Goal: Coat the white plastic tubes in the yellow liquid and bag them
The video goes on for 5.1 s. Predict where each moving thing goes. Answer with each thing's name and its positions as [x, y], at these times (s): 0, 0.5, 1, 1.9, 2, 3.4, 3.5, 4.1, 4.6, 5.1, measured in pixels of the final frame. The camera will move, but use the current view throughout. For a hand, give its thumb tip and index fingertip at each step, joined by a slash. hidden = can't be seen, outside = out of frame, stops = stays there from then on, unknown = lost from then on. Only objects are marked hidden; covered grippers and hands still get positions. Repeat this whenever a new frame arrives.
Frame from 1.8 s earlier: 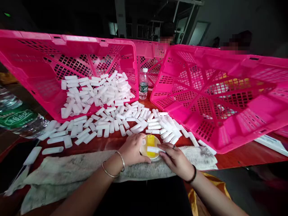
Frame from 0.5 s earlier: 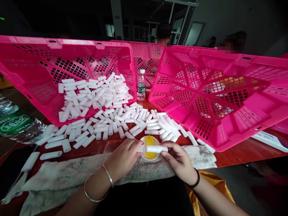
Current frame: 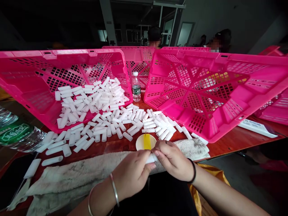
white plastic tube: [153, 158] [217, 182] hidden hidden hidden hidden hidden hidden hidden hidden
white plastic tube: hidden hidden [172, 137] [150, 141] [149, 141] [161, 180] [173, 201] hidden hidden hidden
white plastic tube cap: hidden hidden [119, 150] [123, 151] [123, 153] [156, 183] [168, 203] hidden hidden hidden
white plastic tube: hidden hidden hidden hidden hidden [165, 138] [165, 138] [168, 138] [149, 140] [149, 142]
white plastic tube cap: hidden hidden hidden hidden hidden [120, 144] [120, 144] [118, 138] [116, 141] [117, 145]
left hand: [152, 163]/[152, 162] [117, 136]/[123, 133] [120, 151]/[121, 149] [124, 155]/[125, 146] [125, 156]/[126, 147] [159, 177]/[164, 180] unknown
right hand: [156, 151]/[155, 156] [200, 141]/[199, 145] [174, 139]/[171, 136] [155, 144]/[150, 141] [155, 142]/[152, 137] [163, 169]/[166, 179] [179, 186]/[181, 196] [170, 140]/[165, 135] [154, 144]/[149, 141] [154, 145]/[151, 141]

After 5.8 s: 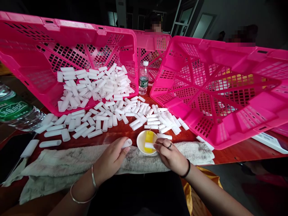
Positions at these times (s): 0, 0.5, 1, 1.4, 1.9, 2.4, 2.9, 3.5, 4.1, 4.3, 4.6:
white plastic tube: [152, 146] [154, 152] hidden hidden hidden hidden hidden hidden hidden hidden hidden
white plastic tube cap: [126, 143] [144, 152] hidden hidden hidden hidden hidden hidden hidden hidden hidden
white plastic tube: hidden [166, 138] [166, 138] [164, 136] [154, 134] [154, 138] [154, 142] [155, 145] [156, 152] [171, 198] [216, 184]
white plastic tube cap: hidden [94, 133] [94, 133] [100, 133] [122, 152] [121, 154] [119, 150] [123, 148] [147, 155] [166, 205] hidden
left hand: [128, 147]/[129, 139] [145, 155]/[147, 149] [121, 151]/[121, 140] [102, 134]/[101, 133] [124, 154]/[123, 151] [121, 157]/[128, 150] [121, 153]/[123, 145] [124, 152]/[126, 143] [147, 158]/[151, 152] [165, 195]/[167, 189] [101, 131]/[96, 127]

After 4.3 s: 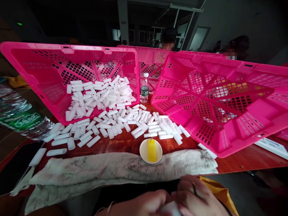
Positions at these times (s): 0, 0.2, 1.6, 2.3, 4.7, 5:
white plastic tube: [173, 209] [220, 195] hidden hidden hidden hidden
white plastic tube cap: hidden hidden [130, 154] [116, 154] hidden hidden
left hand: [167, 204]/[168, 199] [104, 139]/[100, 135] [135, 155]/[135, 151] [121, 154]/[121, 153] [131, 127]/[135, 128] [135, 127]/[136, 129]
right hand: [184, 200]/[179, 201] [214, 163]/[212, 165] [159, 148]/[156, 146] [160, 151]/[158, 148] [188, 152]/[187, 158] [163, 125]/[162, 124]

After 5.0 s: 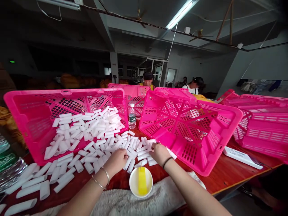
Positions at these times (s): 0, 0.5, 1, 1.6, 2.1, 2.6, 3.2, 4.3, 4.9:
white plastic tube: [151, 148] [158, 174] [146, 174] [147, 178] [147, 184] [145, 185] [148, 175] outside hidden
white plastic tube cap: [126, 155] [124, 166] [116, 184] [115, 185] [115, 184] [119, 182] [125, 185] hidden hidden
white plastic tube cap: hidden hidden hidden hidden hidden hidden hidden [127, 164] [115, 182]
left hand: [125, 156]/[127, 159] [124, 168]/[127, 166] [120, 185]/[122, 186] [119, 185]/[119, 184] [119, 185]/[119, 180] [121, 186]/[123, 178] [127, 188]/[129, 176] [126, 169]/[124, 161] [116, 183]/[121, 171]
right hand: [152, 151]/[152, 150] [162, 175]/[160, 171] [151, 176]/[145, 171] [152, 180]/[148, 177] [153, 189]/[146, 185] [152, 192]/[145, 186] [153, 180]/[151, 173] unknown

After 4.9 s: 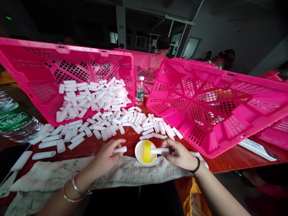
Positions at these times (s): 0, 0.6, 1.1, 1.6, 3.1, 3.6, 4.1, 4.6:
white plastic tube: [159, 151] [152, 148] [152, 152] [152, 154] outside hidden hidden hidden
white plastic tube cap: [120, 150] [114, 154] [118, 157] [117, 158] hidden hidden hidden hidden
white plastic tube: hidden hidden hidden hidden hidden [163, 147] [152, 147] [151, 151]
white plastic tube cap: hidden hidden hidden hidden hidden [125, 133] [125, 157] [122, 153]
left hand: [121, 150]/[125, 142] [115, 156]/[115, 149] [119, 160]/[119, 152] [119, 161]/[118, 152] [113, 136]/[120, 131] [125, 137]/[128, 135] [119, 161]/[126, 152] [121, 157]/[124, 149]
right hand: [164, 151]/[161, 147] [156, 151]/[152, 146] [156, 156]/[152, 152] [155, 159]/[152, 151] [204, 174]/[201, 175] [165, 151]/[161, 145] [155, 152]/[151, 149] [154, 152]/[152, 149]

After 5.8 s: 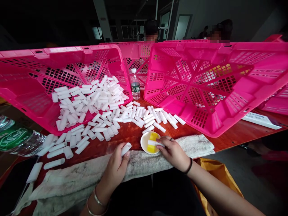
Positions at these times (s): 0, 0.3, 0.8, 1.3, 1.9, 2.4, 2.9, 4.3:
white plastic tube: [156, 143] [156, 145] [155, 144] [158, 147] [186, 193] hidden hidden hidden
white plastic tube cap: [126, 149] [125, 149] [125, 149] [137, 151] [178, 195] hidden hidden hidden
thin stirring stick: [152, 132] [152, 132] [152, 132] [152, 132] [152, 132] hidden hidden [156, 141]
left hand: [127, 152]/[126, 144] [127, 152]/[126, 144] [127, 152]/[126, 144] [138, 154]/[140, 145] [184, 202]/[174, 176] [153, 155]/[144, 127] [155, 157]/[144, 129] [154, 158]/[141, 128]
right hand: [158, 147]/[155, 144] [159, 148]/[156, 140] [160, 148]/[155, 145] [164, 152]/[159, 146] [198, 177]/[197, 187] [161, 135]/[159, 127] [146, 136]/[147, 135] [162, 141]/[159, 142]

